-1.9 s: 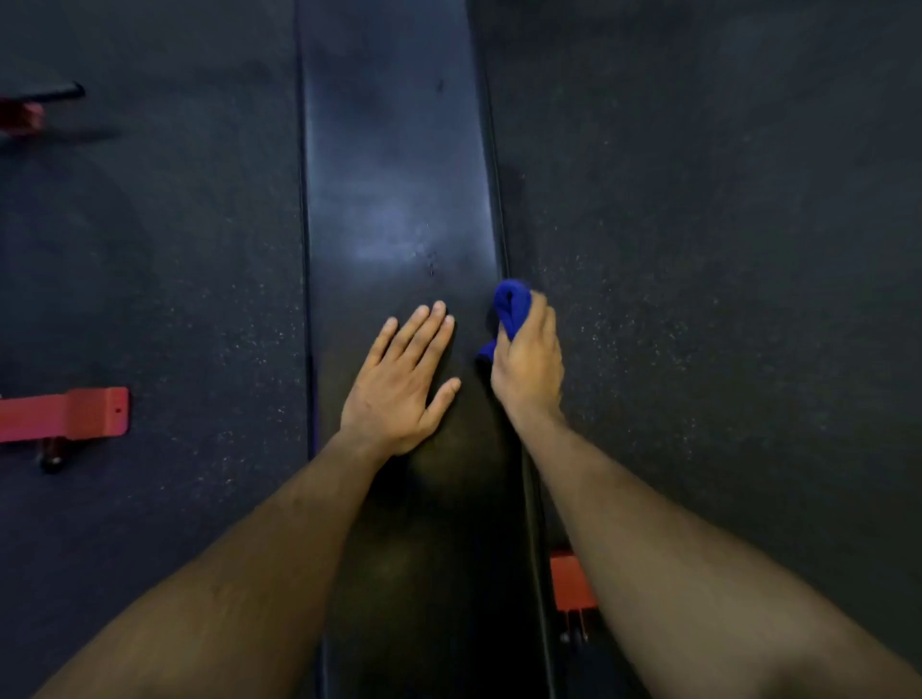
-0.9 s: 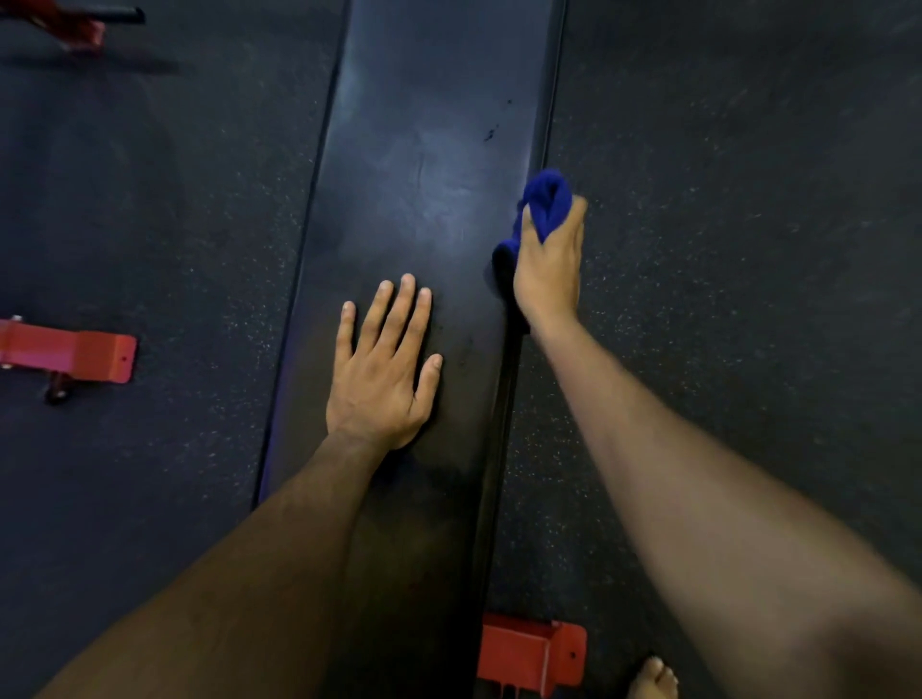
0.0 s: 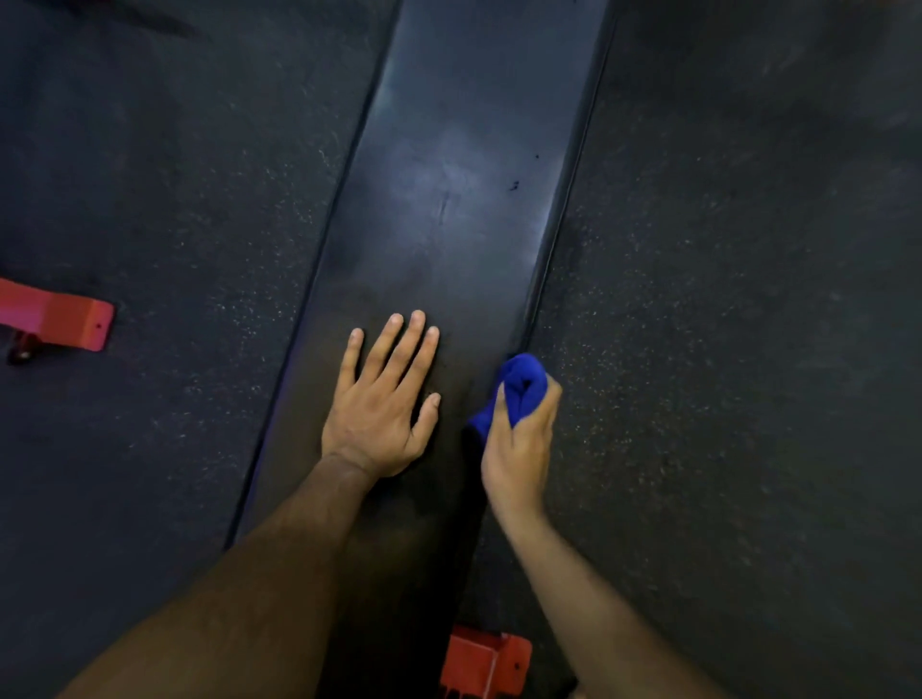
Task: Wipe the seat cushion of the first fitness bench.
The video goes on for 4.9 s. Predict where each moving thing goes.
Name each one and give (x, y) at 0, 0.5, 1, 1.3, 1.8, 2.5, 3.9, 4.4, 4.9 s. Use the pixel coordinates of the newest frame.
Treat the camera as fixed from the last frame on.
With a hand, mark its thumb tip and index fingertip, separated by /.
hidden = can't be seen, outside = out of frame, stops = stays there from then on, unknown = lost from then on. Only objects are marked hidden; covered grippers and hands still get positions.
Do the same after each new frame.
blue cleaning cloth: (517, 391) (584, 305) (559, 257) (613, 64) (567, 221) (563, 238) outside outside outside
left hand: (430, 392)/(423, 327) (430, 388)/(424, 321) (522, 153)/(515, 97) (520, 153)/(516, 97) (523, 150)/(518, 98) (520, 155)/(517, 98) (545, 8)/outside stops
right hand: (499, 388)/(519, 375) (579, 284)/(594, 279) (550, 243)/(567, 235) (600, 66)/(614, 72) (556, 199)/(571, 196) (546, 240)/(567, 221) outside outside outside

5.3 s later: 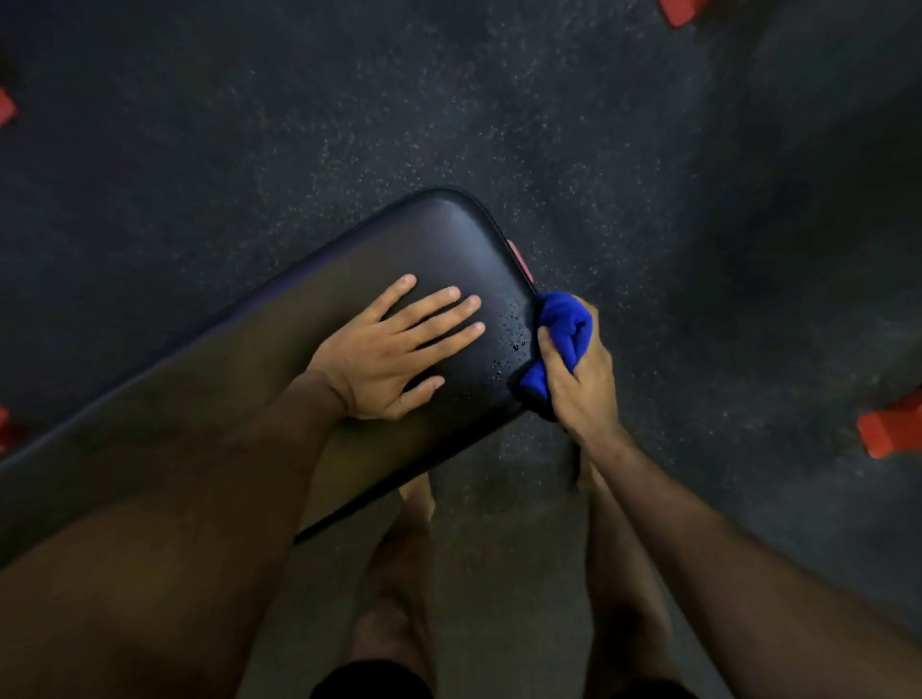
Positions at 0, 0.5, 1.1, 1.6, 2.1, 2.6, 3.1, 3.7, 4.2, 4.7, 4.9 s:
blue cleaning cloth: (562, 334) (551, 293) (548, 300) (464, 167) (470, 186) (423, 172) (383, 195) (422, 190) (261, 267) (353, 213) (249, 277)
left hand: (443, 368)/(476, 312) (449, 339)/(413, 272) (442, 339)/(411, 273) (441, 338)/(410, 270) (440, 339)/(408, 272) (358, 316)/(268, 298) (305, 340)/(247, 378) (303, 343)/(245, 378) (304, 344)/(246, 380) (299, 344)/(241, 379) (293, 342)/(242, 377)
right hand: (543, 329)/(554, 306) (529, 288)/(534, 273) (531, 313)/(527, 286) (450, 178)/(445, 161) (455, 191)/(455, 184) (412, 193)/(387, 160) (370, 229)/(358, 220) (419, 217)/(398, 200) (264, 288)/(262, 282) (339, 242)/(334, 240) (260, 285)/(256, 278)

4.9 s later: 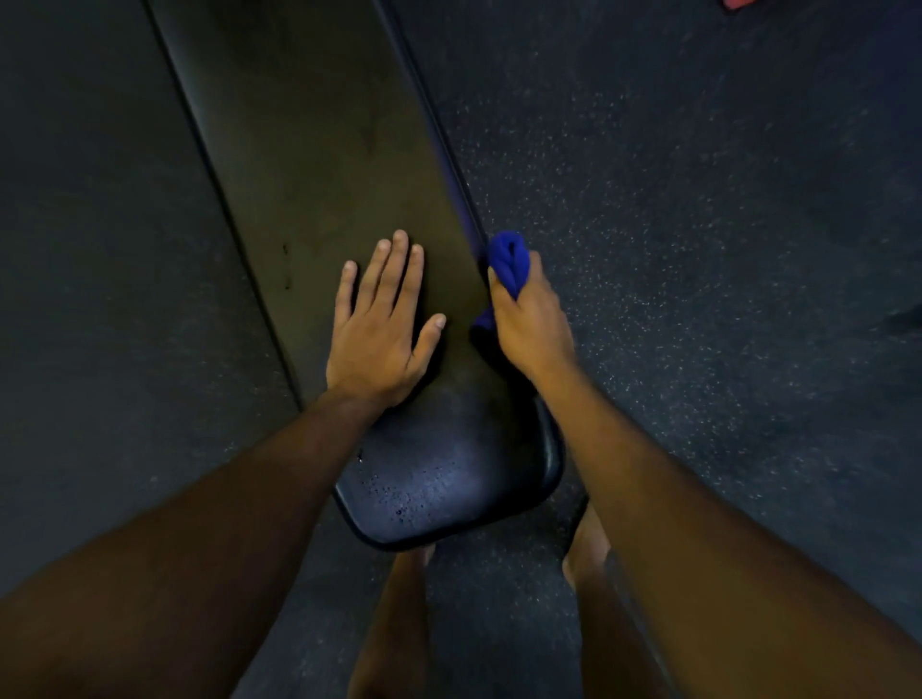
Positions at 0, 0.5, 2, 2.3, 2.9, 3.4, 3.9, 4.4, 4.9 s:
blue cleaning cloth: (507, 268) (489, 260) (451, 136) (470, 94) outside (394, 15) (396, 17) outside outside
left hand: (436, 307)/(409, 248) (356, 153)/(314, 104) (363, 154)/(318, 100) (318, 19)/outside outside outside outside outside outside
right hand: (497, 281)/(507, 270) (471, 268)/(475, 240) (424, 123)/(431, 116) (450, 88)/(450, 61) outside (366, 1)/outside (376, 28)/(377, 3) outside outside

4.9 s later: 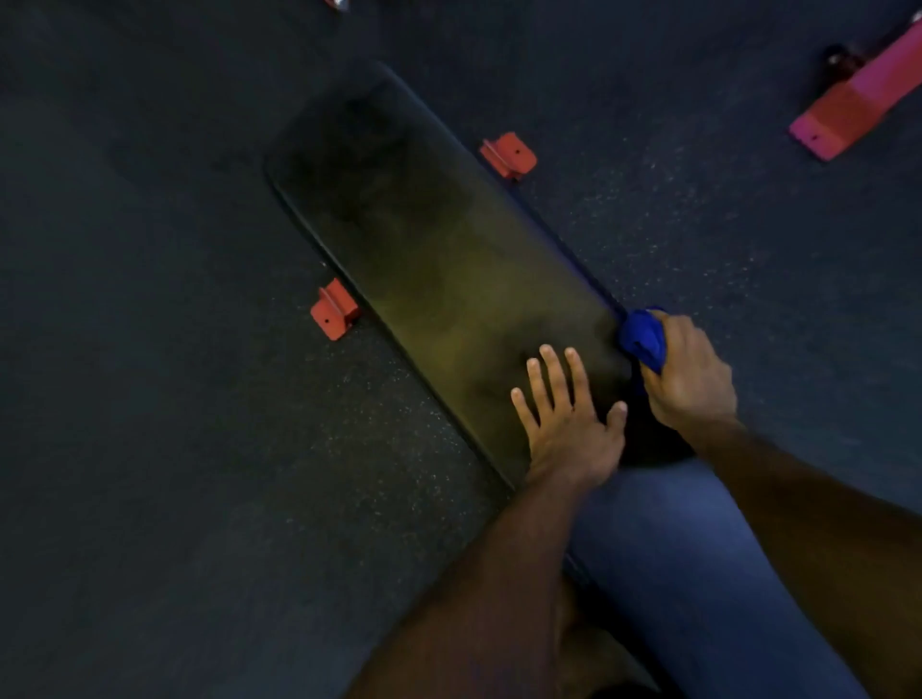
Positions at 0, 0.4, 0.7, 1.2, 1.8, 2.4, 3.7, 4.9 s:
blue cleaning cloth: (644, 339) (644, 342) (638, 326) (588, 340) (604, 334) (610, 337) (656, 419) (670, 471)
left hand: (620, 405)/(566, 354) (557, 357)/(556, 329) (516, 290)/(537, 245) (507, 296)/(534, 256) (509, 293)/(535, 253) (511, 296)/(536, 256) (547, 383)/(580, 342) (552, 389)/(580, 343)
right hand: (643, 366)/(653, 323) (640, 366)/(648, 318) (596, 349)/(626, 287) (530, 330)/(591, 302) (560, 315)/(615, 297) (588, 313)/(632, 300) (584, 411)/(642, 393) (634, 494)/(688, 465)

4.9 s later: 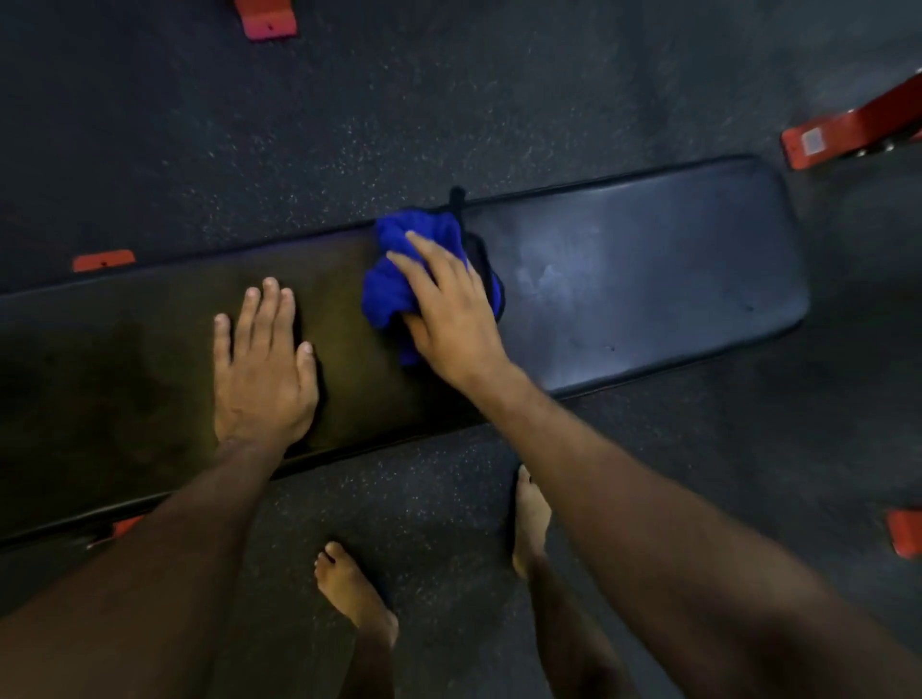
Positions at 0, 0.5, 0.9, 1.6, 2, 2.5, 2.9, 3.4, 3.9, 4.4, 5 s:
blue cleaning cloth: (426, 278) (623, 216) (577, 219) (593, 246) (665, 243) (647, 291) (635, 275) (801, 292) (732, 203) (770, 192) (750, 180)
left hand: (302, 345)/(274, 294) (512, 261)/(493, 214) (508, 263)/(499, 211) (507, 266)/(500, 215) (513, 264)/(501, 215) (511, 262)/(498, 215) (515, 260)/(507, 214) (633, 223)/(622, 177) (620, 226)/(609, 183) stops
right hand: (436, 321)/(427, 259) (578, 246)/(589, 192) (529, 254)/(538, 200) (544, 289)/(571, 221) (605, 246)/(640, 194) (607, 329)/(610, 268) (621, 303)/(623, 238) (762, 304)/(818, 258) (673, 236)/(704, 174) (705, 206)/(734, 158) (691, 202)/(709, 159)

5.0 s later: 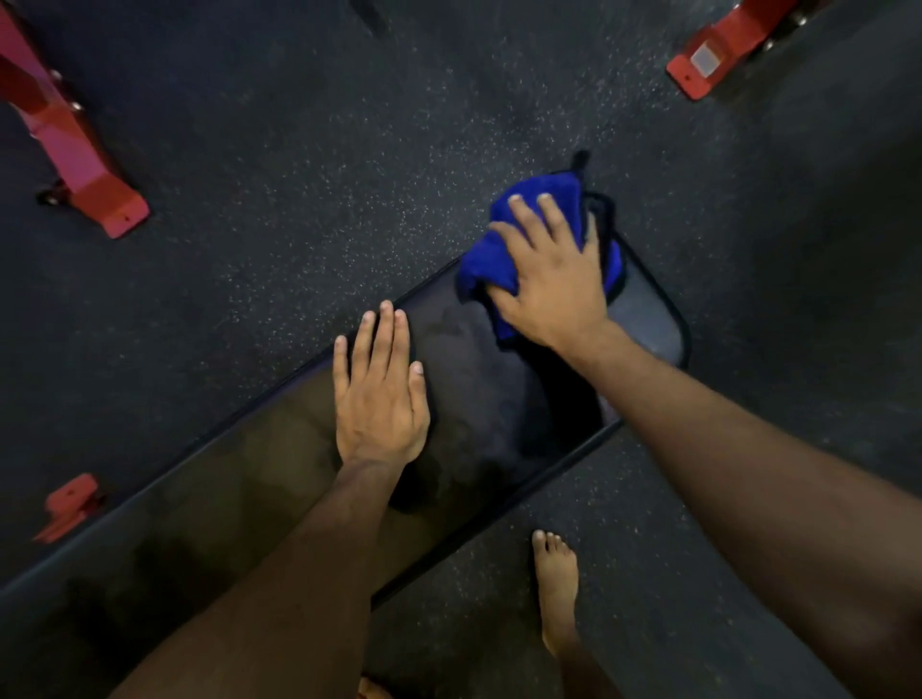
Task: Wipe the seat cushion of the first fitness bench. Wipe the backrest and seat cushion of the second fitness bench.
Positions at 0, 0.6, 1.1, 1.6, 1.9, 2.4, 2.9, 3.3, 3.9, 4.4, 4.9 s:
blue cleaning cloth: (540, 248) (636, 511) hidden hidden hidden hidden hidden hidden hidden hidden hidden
left hand: (409, 365)/(390, 316) (415, 397)/(392, 324) unknown
right hand: (484, 301)/(491, 240) (603, 514)/(575, 455) unknown

